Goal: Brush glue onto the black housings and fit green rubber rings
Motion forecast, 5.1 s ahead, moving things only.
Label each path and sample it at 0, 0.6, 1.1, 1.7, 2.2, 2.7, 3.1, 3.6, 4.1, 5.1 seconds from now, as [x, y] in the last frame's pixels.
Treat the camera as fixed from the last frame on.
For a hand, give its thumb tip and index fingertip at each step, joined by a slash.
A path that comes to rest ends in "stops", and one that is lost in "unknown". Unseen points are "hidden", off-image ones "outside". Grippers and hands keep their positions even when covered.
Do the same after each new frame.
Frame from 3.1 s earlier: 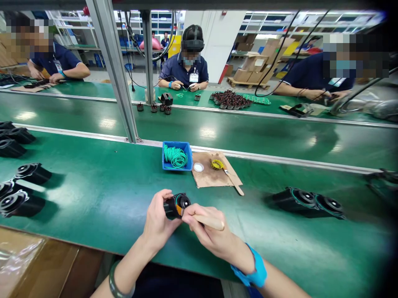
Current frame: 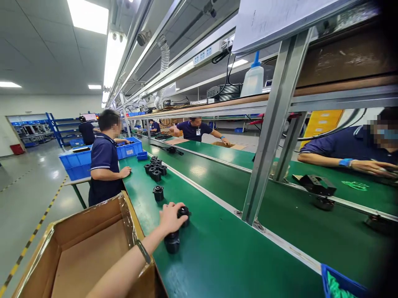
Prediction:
black housing: [158, 193] [158, 193] [215, 213] outside outside outside outside outside outside outside
black housing: [183, 215] [280, 285] stops
left hand: [186, 217]/[185, 207] [188, 197]/[184, 184] [213, 220]/[218, 207] outside outside outside outside outside outside outside

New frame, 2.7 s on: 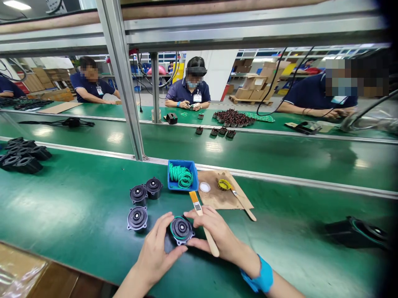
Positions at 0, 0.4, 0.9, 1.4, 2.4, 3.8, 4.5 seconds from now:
wooden-handled glue brush: [205, 223] [200, 220] [208, 241] [206, 259] [235, 175] [230, 233] [224, 217]
black housing: [182, 230] [183, 229] [183, 229] [183, 228] [189, 230] [190, 231] [193, 235]
green rubber ring: [181, 229] [183, 229] [183, 229] [183, 228] hidden [190, 231] [193, 235]
left hand: [182, 244]/[174, 218] [180, 239]/[179, 218] [178, 240]/[180, 232] [175, 243]/[185, 239] [189, 242]/[185, 217] [189, 245]/[184, 221] [190, 248]/[178, 217]
right hand: [189, 243]/[193, 230] [190, 247]/[193, 229] [195, 241]/[194, 243] [201, 256]/[195, 261] [230, 172]/[230, 179] [224, 229]/[222, 239] [215, 215]/[214, 229]

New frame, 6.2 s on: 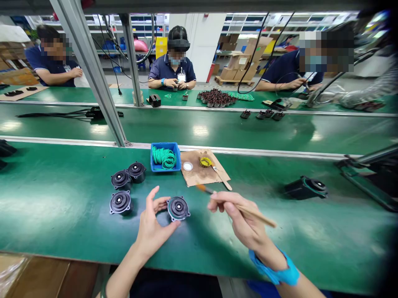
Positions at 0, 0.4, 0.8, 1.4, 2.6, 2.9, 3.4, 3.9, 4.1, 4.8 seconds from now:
wooden-handled glue brush: [235, 205] [190, 199] [254, 204] [310, 165] [174, 149] [173, 150] [179, 182] [186, 199] [192, 210] [213, 214]
black housing: [177, 209] [180, 210] [237, 212] [288, 178] [288, 184] stops
black housing: [121, 203] [121, 203] [138, 204] [164, 206] [167, 208] stops
green rubber ring: [178, 209] hidden hidden hidden [295, 180] stops
green rubber ring: hidden hidden hidden hidden hidden [166, 160] [168, 203] [166, 207] stops
left hand: [176, 219]/[158, 188] [159, 219]/[148, 196] unknown
right hand: [220, 202]/[209, 204] [168, 218]/[179, 208] [234, 214]/[241, 211] [273, 170]/[289, 171] [171, 157]/[169, 158] [170, 157]/[168, 160] [164, 186]/[173, 186] [171, 217]/[184, 210] [175, 212]/[182, 216] [199, 214]/[196, 214]

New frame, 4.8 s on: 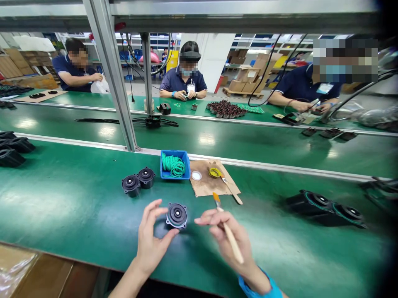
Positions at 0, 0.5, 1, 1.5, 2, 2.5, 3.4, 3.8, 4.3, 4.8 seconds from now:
wooden-handled glue brush: [228, 228] [217, 213] [211, 213] [210, 204] [210, 216] [210, 248] [198, 220] [274, 240] [196, 166] [196, 159]
black housing: [176, 216] [176, 220] [176, 221] [182, 226] [182, 224] [182, 225] [182, 227] [248, 239] [316, 215] [316, 215]
black housing: [146, 177] [146, 177] [146, 177] [146, 177] [146, 177] [146, 177] [146, 177] [147, 176] [175, 218] [176, 218]
green rubber ring: [177, 216] [177, 219] [177, 220] [184, 225] [187, 224] [185, 224] [184, 225] [253, 237] [325, 212] [325, 212]
left hand: [173, 226]/[169, 211] [181, 231]/[172, 209] [181, 231]/[173, 208] [184, 235]/[171, 205] [183, 230]/[181, 212] [185, 230]/[173, 205] [180, 242]/[173, 198] [147, 179]/[146, 158] [172, 230]/[171, 195] [176, 230]/[167, 201]
right hand: [213, 227]/[209, 227] [211, 205]/[208, 217] [202, 206]/[203, 226] [202, 199]/[205, 218] [198, 213]/[196, 231] [200, 245]/[196, 254] [182, 237]/[191, 225] [248, 241]/[260, 239] [193, 171]/[195, 175] [189, 164]/[190, 167]

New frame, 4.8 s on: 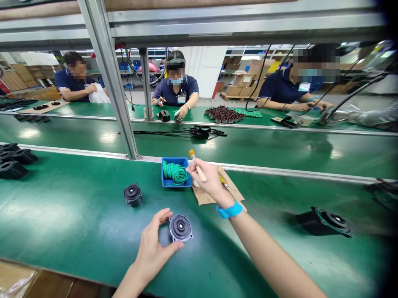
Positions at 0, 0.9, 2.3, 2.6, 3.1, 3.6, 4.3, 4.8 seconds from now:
wooden-handled glue brush: [198, 166] [203, 231] [219, 214] [205, 221] [196, 209] [176, 198] [187, 229] [205, 198]
black housing: [180, 228] [181, 226] [168, 224] stops
green rubber ring: hidden [181, 225] [170, 221] stops
left hand: [180, 242]/[169, 211] [174, 238]/[175, 227] [179, 239]/[167, 212] [176, 238]/[168, 214] [174, 239]/[168, 213] [177, 241]/[156, 207] [177, 233]/[156, 206] [175, 236]/[159, 206]
right hand: [190, 172]/[192, 175] [183, 244]/[195, 239] [212, 208]/[205, 218] [200, 215]/[196, 229] [189, 204]/[196, 226] [168, 195]/[171, 213] [179, 226]/[184, 238] [200, 196]/[188, 197]

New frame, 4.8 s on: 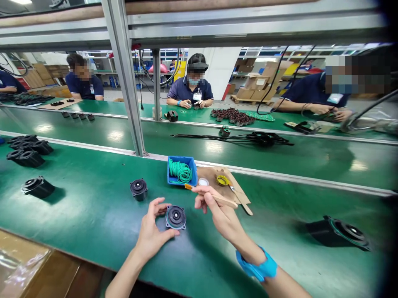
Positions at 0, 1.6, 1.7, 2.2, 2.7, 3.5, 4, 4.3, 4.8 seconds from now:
wooden-handled glue brush: [210, 195] [176, 206] [189, 200] [177, 213] [300, 216] [187, 167] [200, 204] [205, 224] [210, 255]
black housing: [175, 218] [164, 220] [171, 219] [173, 228] [306, 227] [302, 218] stops
black housing: [139, 189] [139, 189] [139, 189] [139, 189] [154, 202] [184, 228] [186, 228] stops
green rubber ring: [175, 218] hidden [176, 216] hidden hidden [310, 215] stops
left hand: [177, 231]/[164, 201] [183, 233]/[160, 199] [173, 236]/[155, 201] [143, 218]/[138, 194] unknown
right hand: [205, 193]/[192, 193] [171, 203]/[171, 214] [180, 198]/[177, 204] [168, 235]/[171, 214] [294, 232]/[288, 216] [187, 171]/[186, 174] [187, 212]/[194, 214] [191, 242]/[197, 234] [201, 250]/[193, 258]

